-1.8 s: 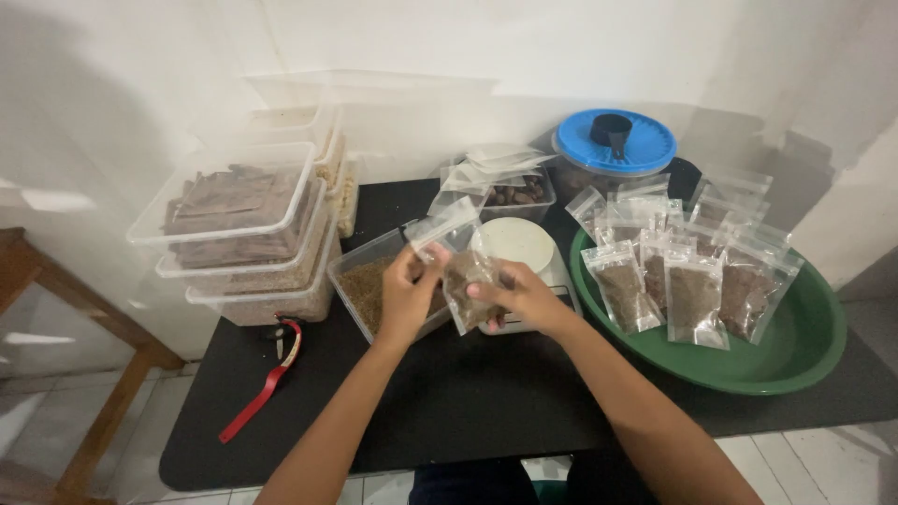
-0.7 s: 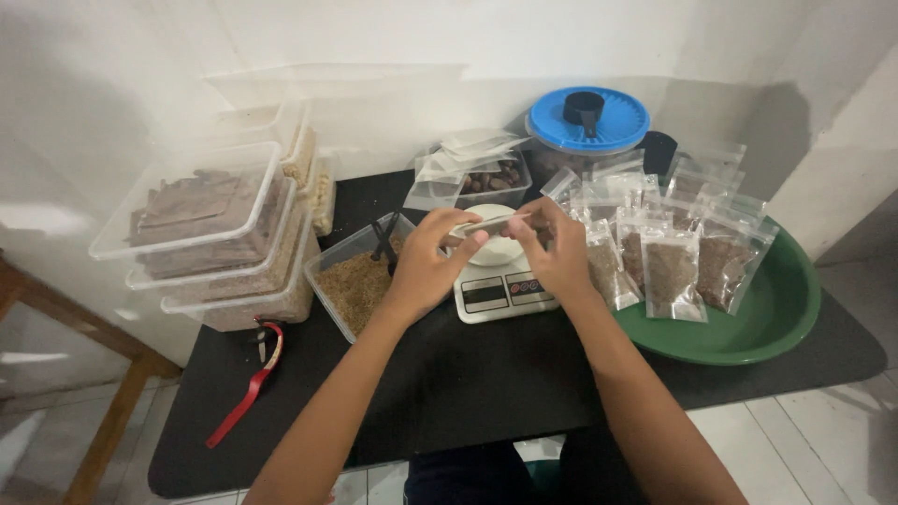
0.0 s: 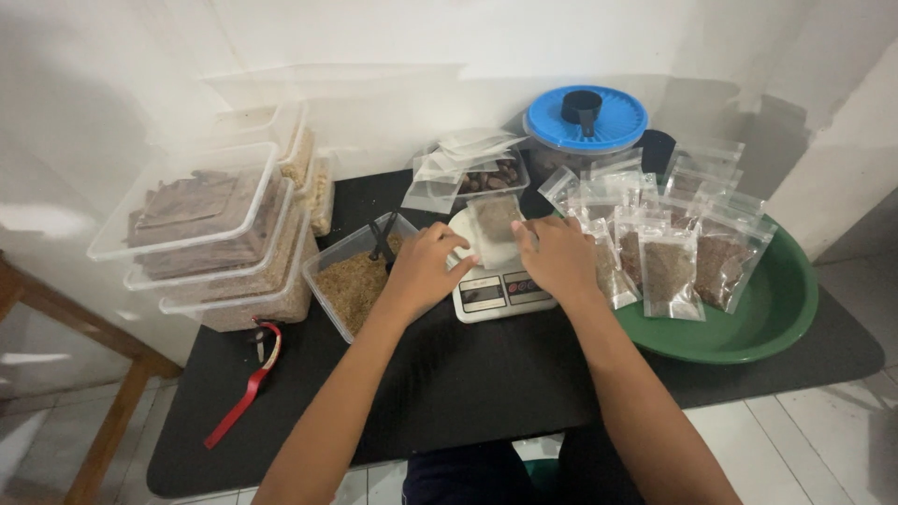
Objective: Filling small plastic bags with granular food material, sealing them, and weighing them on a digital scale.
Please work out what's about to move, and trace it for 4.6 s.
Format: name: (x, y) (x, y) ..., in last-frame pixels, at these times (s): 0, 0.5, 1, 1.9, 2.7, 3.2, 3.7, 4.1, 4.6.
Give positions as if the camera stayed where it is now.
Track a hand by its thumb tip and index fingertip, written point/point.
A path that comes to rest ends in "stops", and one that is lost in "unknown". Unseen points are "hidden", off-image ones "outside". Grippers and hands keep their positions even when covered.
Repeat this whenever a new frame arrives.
left hand: (475, 256)/(469, 247) (460, 277)/(469, 261) (491, 313)/(489, 279) (493, 306)/(481, 271) (503, 291)/(495, 261) (535, 280)/(522, 228) (533, 308)/(511, 245) (508, 280)/(490, 249) (478, 252)/(473, 245)
right hand: (516, 226)/(527, 228) (532, 255)/(535, 250) (542, 272)/(540, 271) (567, 282)/(548, 285) stops

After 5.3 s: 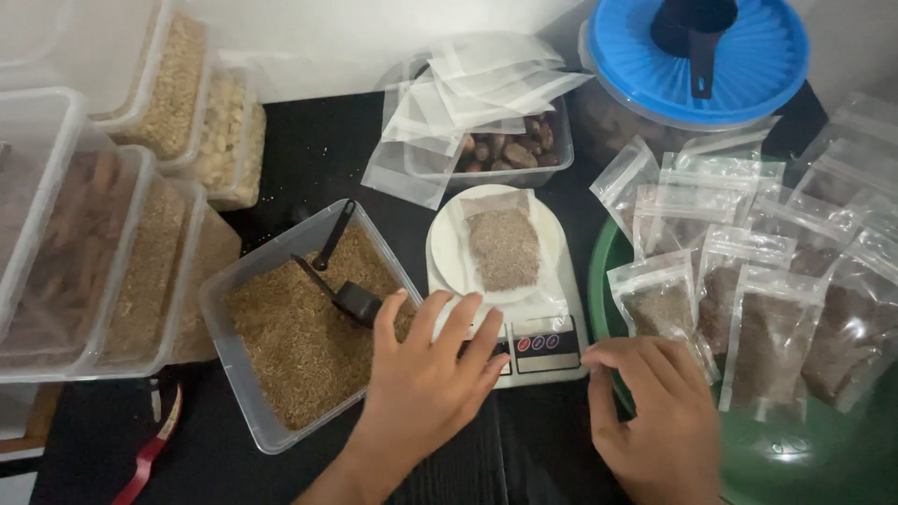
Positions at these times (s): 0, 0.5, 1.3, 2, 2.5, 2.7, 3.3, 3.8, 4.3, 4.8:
small clear zip bag of brown granules: (505, 255) (506, 284) outside outside outside outside outside outside outside outside
left hand: (504, 353)/(495, 317) (483, 328)/(491, 330) outside outside outside outside outside outside outside outside
right hand: (604, 364)/(587, 365) (593, 369)/(585, 361) (495, 491)/(507, 444) outside (475, 487)/(482, 492) outside outside outside outside/(490, 501) outside/(446, 492)

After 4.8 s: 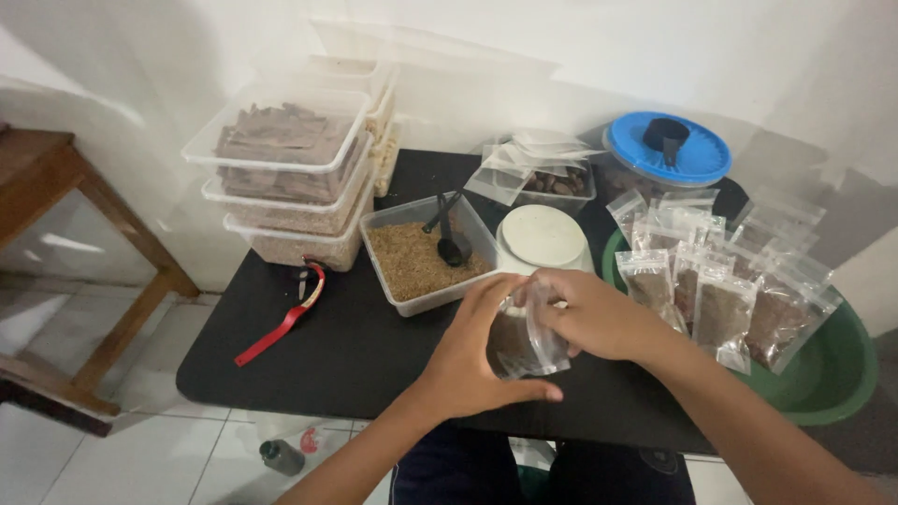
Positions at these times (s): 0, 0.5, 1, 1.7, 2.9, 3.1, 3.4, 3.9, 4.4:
small clear zip bag of brown granules: (525, 341) (490, 330) (400, 214) (391, 212) (421, 218) (433, 217) stops
black measuring scoop: (450, 243) (450, 243) (450, 243) (447, 246) (480, 161) (474, 162) (469, 155) (462, 162) (459, 156)
left hand: (559, 398)/(526, 278) (528, 355)/(495, 265) (420, 193)/(410, 148) (421, 221)/(377, 169) (450, 233)/(414, 170) (459, 238)/(424, 169) (460, 230)/(423, 166) stops
right hand: (535, 310)/(519, 306) (510, 306)/(496, 294) (461, 229)/(463, 222) (453, 255)/(444, 222) (493, 165)/(490, 174) (486, 170)/(483, 174) (471, 165)/(469, 153) (471, 175)/(468, 158) (462, 172)/(459, 152)

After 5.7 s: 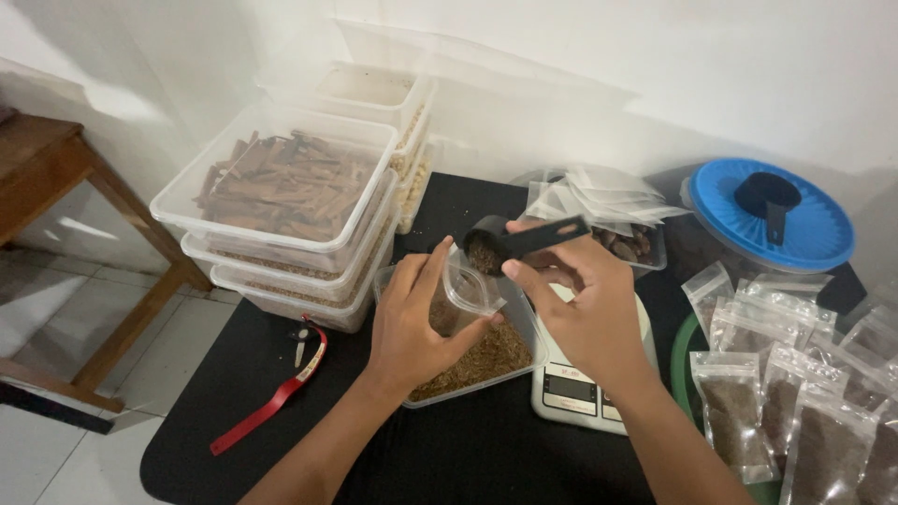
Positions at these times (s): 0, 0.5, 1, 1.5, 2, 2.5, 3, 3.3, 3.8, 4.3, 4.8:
small clear zip bag of brown granules: (463, 296) (427, 300) (456, 328) (631, 318) (614, 341) (598, 328) (593, 339) (595, 343) (626, 344) (638, 290) (678, 197)
black measuring scoop: (505, 245) (504, 261) (489, 271) (475, 281) stops
left hand: (490, 317)/(451, 235) (456, 323)/(421, 229) (469, 294)/(509, 290) (635, 284)/(644, 286) (658, 307)/(662, 294) (646, 292)/(640, 293) (646, 310)/(633, 315) (647, 317)/(637, 314) (643, 308)/(645, 316) (638, 310)/(653, 296) (647, 304)/(692, 288)
right hand: (513, 266)/(512, 224) (512, 276)/(510, 258) (526, 275)/(512, 256) (675, 292)/(675, 274) (654, 304)/(645, 304) (658, 312)/(648, 300) (638, 319)/(626, 310) (646, 330)/(637, 322) (668, 320)/(668, 310) (701, 314)/(677, 290) (730, 383)/(717, 275)

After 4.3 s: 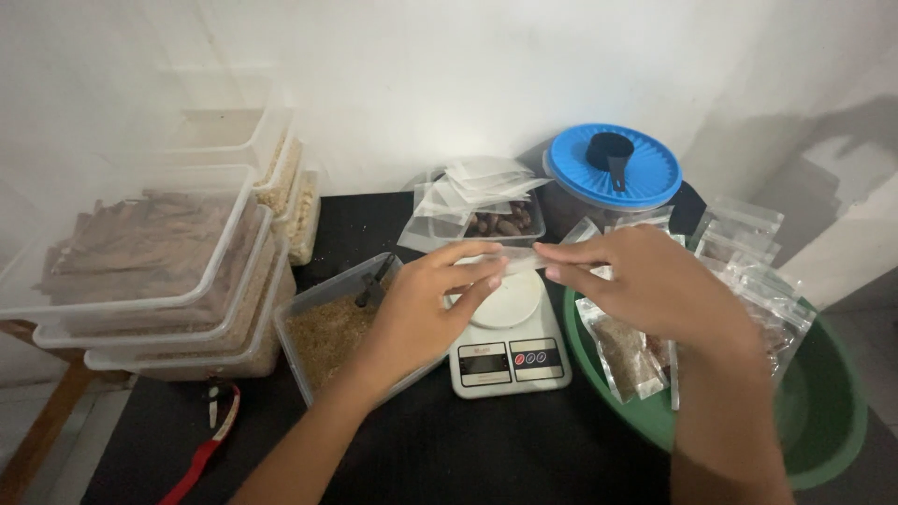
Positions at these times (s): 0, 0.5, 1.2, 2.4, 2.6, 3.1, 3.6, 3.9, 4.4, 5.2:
small clear zip bag of brown granules: (508, 261) (504, 174) (492, 176) (511, 286) (510, 289) (495, 289) stops
left hand: (497, 279)/(510, 263) (492, 273)/(509, 249) (490, 282)/(498, 262) (501, 314)/(514, 304) (500, 319)/(505, 319) (491, 319)/(479, 290) (477, 330)/(470, 304) (474, 350)/(473, 317) stops
right hand: (547, 268)/(534, 252) (568, 320)/(543, 232) (559, 251)/(564, 180) (523, 279)/(540, 280) (525, 289)/(541, 293) (543, 286)/(540, 266) (545, 309)/(546, 304) (545, 316)/(547, 310) (555, 315)/(550, 304) (553, 320)/(549, 306)

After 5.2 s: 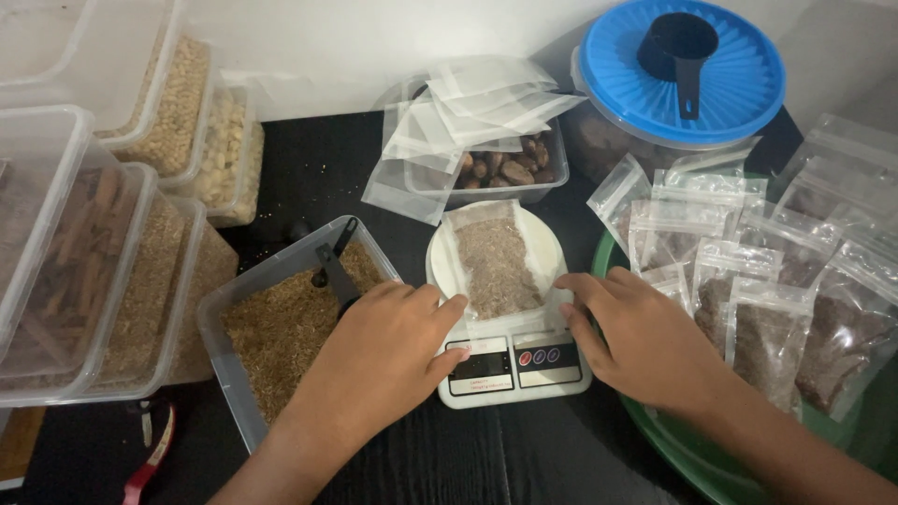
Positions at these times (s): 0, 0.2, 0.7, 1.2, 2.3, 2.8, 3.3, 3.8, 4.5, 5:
small clear zip bag of brown granules: (500, 267) (500, 267) (492, 266) (562, 330) (889, 371) (892, 387) (895, 369) stops
left hand: (465, 354)/(460, 312) (464, 354)/(458, 310) (470, 378)/(474, 300) (546, 338)/(485, 351) (886, 381)/(867, 278) (869, 363)/(879, 293) (736, 353)/(716, 282) (398, 256)/(384, 207) (382, 252)/(375, 197) (386, 257)/(383, 201)
right hand: (568, 313)/(563, 289) (567, 323)/(558, 287) (555, 340)/(536, 317) (658, 324)/(636, 317) outside outside outside (657, 312)/(641, 302) (520, 155)/(519, 138) (554, 132)/(536, 131)

